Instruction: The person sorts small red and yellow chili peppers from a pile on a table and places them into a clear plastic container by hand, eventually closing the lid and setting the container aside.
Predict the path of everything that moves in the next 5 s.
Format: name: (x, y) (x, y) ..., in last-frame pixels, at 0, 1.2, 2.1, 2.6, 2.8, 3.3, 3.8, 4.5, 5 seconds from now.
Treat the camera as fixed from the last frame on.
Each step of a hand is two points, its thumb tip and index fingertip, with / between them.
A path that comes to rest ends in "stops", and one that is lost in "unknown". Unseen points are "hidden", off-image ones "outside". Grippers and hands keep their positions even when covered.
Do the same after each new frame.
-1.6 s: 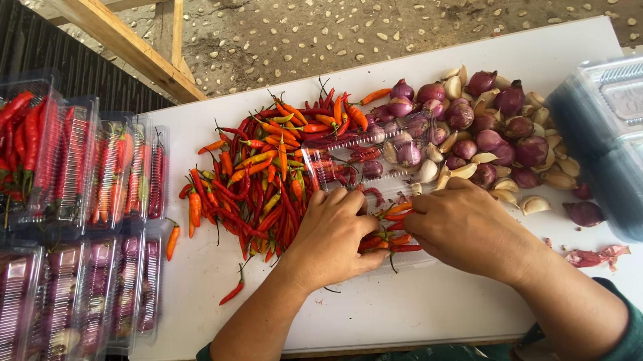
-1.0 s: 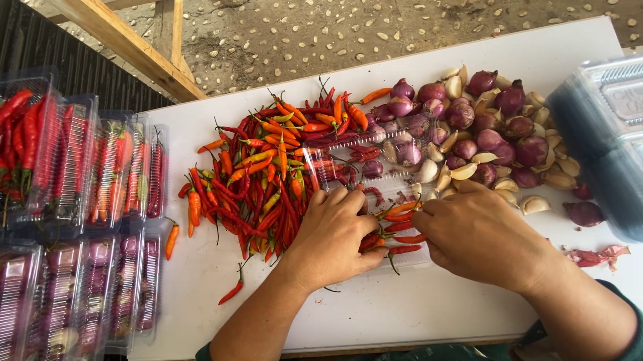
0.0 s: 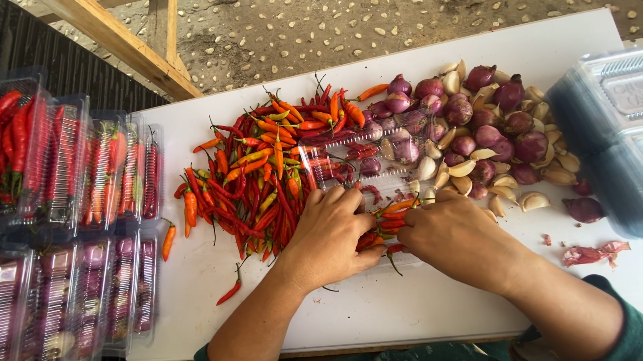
bunch of small orange and yellow chilies: (393, 220) (394, 217) (397, 219) (380, 224) (368, 229) (381, 231) (394, 223) stops
small red chili pepper: (397, 248) (393, 246) (414, 243) (403, 245) stops
left hand: (384, 251)/(363, 234) (382, 246)/(364, 233) (382, 246)/(368, 233) (365, 223)/(360, 219) (356, 219)/(349, 219) (364, 219)/(354, 218) (365, 221)/(350, 217) (363, 215)/(357, 209) (361, 197)/(356, 201)
right hand: (424, 234)/(427, 249) (405, 266)/(403, 267) (428, 231)/(429, 231) (388, 224)/(390, 223) (375, 232)/(386, 241) (389, 234)/(390, 222) (417, 218)/(435, 220) (402, 229)/(420, 214) (397, 228)/(420, 216)

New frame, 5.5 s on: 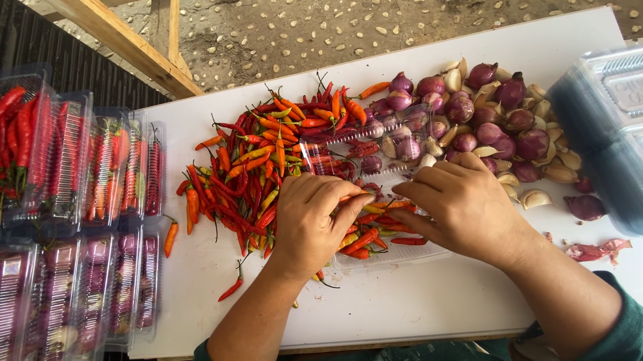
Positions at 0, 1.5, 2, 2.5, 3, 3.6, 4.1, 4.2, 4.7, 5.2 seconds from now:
bunch of small orange and yellow chilies: (388, 219) (397, 219) (393, 223) (380, 224) (379, 232) (397, 220) (394, 221) (390, 223) (370, 230) (391, 224)
left hand: (372, 196)/(358, 194) (374, 225)/(358, 215) (371, 222)/(368, 218) (365, 233)/(363, 222) (362, 229)/(366, 219) (357, 224)/(356, 217) (357, 223)/(356, 215) (354, 222)/(348, 218) (362, 236)/(343, 225) (375, 221)/(365, 210)
right hand: (392, 210)/(399, 192) (414, 201)/(432, 199) (397, 204)/(410, 206) (388, 217)/(403, 221) (385, 216)/(397, 219) (426, 232)/(442, 228) (408, 220)/(428, 223) (395, 208)/(400, 204) (379, 214)/(394, 220) (386, 219)/(391, 211)

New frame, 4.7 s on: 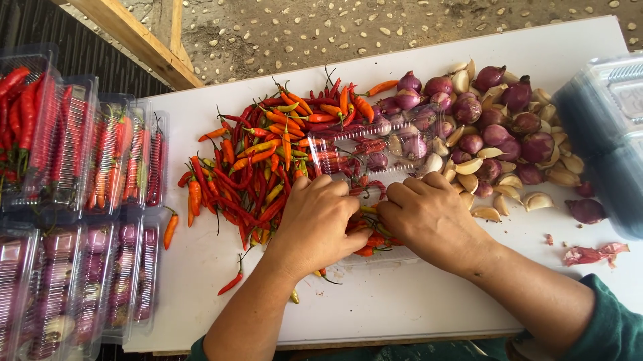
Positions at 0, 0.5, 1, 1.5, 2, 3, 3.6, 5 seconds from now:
bunch of small orange and yellow chilies: (376, 227) (399, 221) (399, 221) (406, 218) (404, 220) (400, 221) (385, 222) (407, 219)
left hand: (368, 232)/(349, 221) (383, 217)/(373, 205) (394, 227)/(380, 216) (375, 234)/(354, 220) (368, 230)/(347, 227) (369, 233)/(349, 225) (365, 226)/(350, 220) (370, 212)/(373, 199)
right hand: (386, 211)/(399, 217) (394, 215)/(399, 208) (399, 220)/(397, 210) (424, 208)/(429, 205) (413, 204)/(426, 201) (414, 223)/(421, 211) (393, 227)/(398, 224) (431, 205)/(398, 166)

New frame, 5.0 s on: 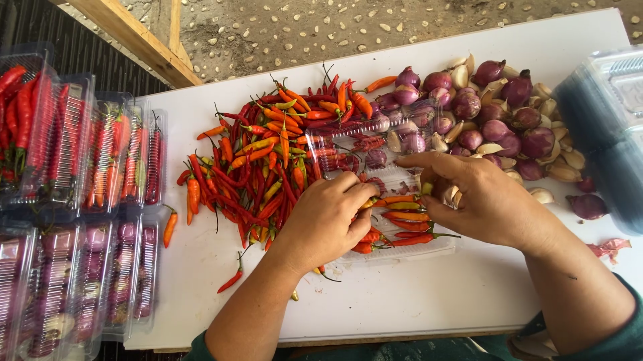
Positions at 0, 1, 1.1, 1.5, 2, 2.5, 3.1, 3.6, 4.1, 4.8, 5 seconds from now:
bunch of small orange and yellow chilies: (406, 216) (403, 216) (399, 217) (411, 217) (404, 215) (398, 214) (385, 214) (403, 215) (399, 215) (393, 215) (391, 216)
left hand: (368, 209)/(372, 196) (385, 225)/(372, 212) (392, 235)/(371, 218) (393, 234)/(384, 224) (391, 256)/(378, 231) (366, 239)/(353, 231) (349, 233)/(347, 225) (347, 226)/(348, 224) (369, 233)/(375, 214) (357, 238)/(351, 221) (350, 219)/(349, 223)
right hand: (430, 202)/(397, 163) (396, 228)/(387, 210) (401, 223)/(389, 211) (415, 226)/(409, 216) (420, 238)/(426, 222) (421, 232)/(422, 225) (384, 240)/(392, 230) (427, 220)/(425, 222) (412, 218)/(423, 213) stops

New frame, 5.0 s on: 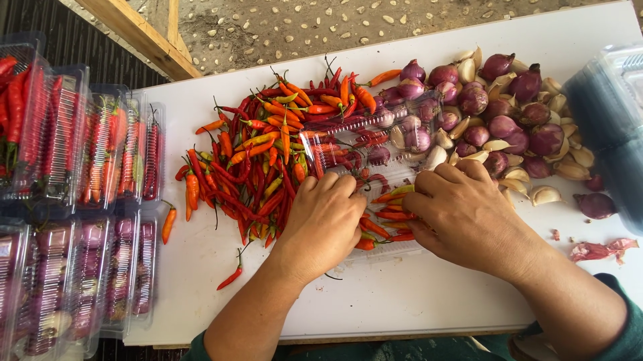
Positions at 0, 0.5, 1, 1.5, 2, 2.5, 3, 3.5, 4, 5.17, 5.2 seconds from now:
bunch of small orange and yellow chilies: (393, 213) (380, 214) (376, 223) (390, 220) (399, 222) (399, 222) (398, 220) (402, 223) (404, 222) (398, 221) (397, 221)
left hand: (351, 216)/(349, 220) (342, 218)/(338, 216) (347, 210)/(347, 205) (348, 204)/(351, 196) (353, 211)/(361, 206) (378, 215)/(389, 201) (361, 221)/(363, 206) (355, 223)/(357, 215) (341, 207)/(337, 199) (348, 196)/(341, 194) (348, 195)/(339, 193)
right hand: (410, 217)/(422, 213) (385, 219)/(394, 228) (379, 245)/(390, 235) (401, 224)/(411, 219) (412, 222)/(407, 217) (389, 220)/(387, 207) (394, 215)/(391, 192) (407, 207)/(398, 201) (413, 209)/(411, 203) (393, 218)/(392, 212) (389, 221)/(386, 217)

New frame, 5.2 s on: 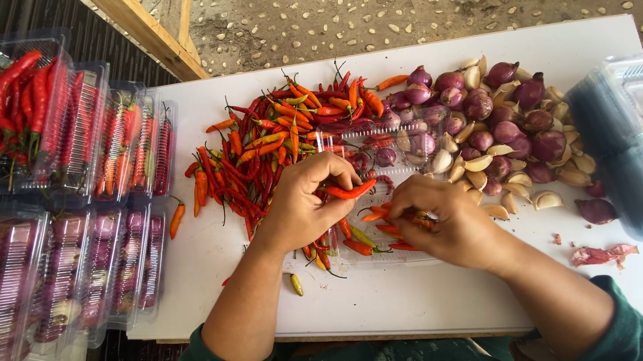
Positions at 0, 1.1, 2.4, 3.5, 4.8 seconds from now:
bunch of small orange and yellow chilies: (405, 221) hidden (400, 215) hidden (391, 222)
left hand: (358, 194)/(350, 192) (352, 185)/(348, 189) (347, 183)/(343, 188) (342, 186)/(340, 187) (341, 186)/(339, 186)
right hand: (397, 220)/(394, 216) (379, 223)/(373, 222) (385, 218)/(380, 203) (362, 219)/(372, 214) (382, 231)/(377, 221)

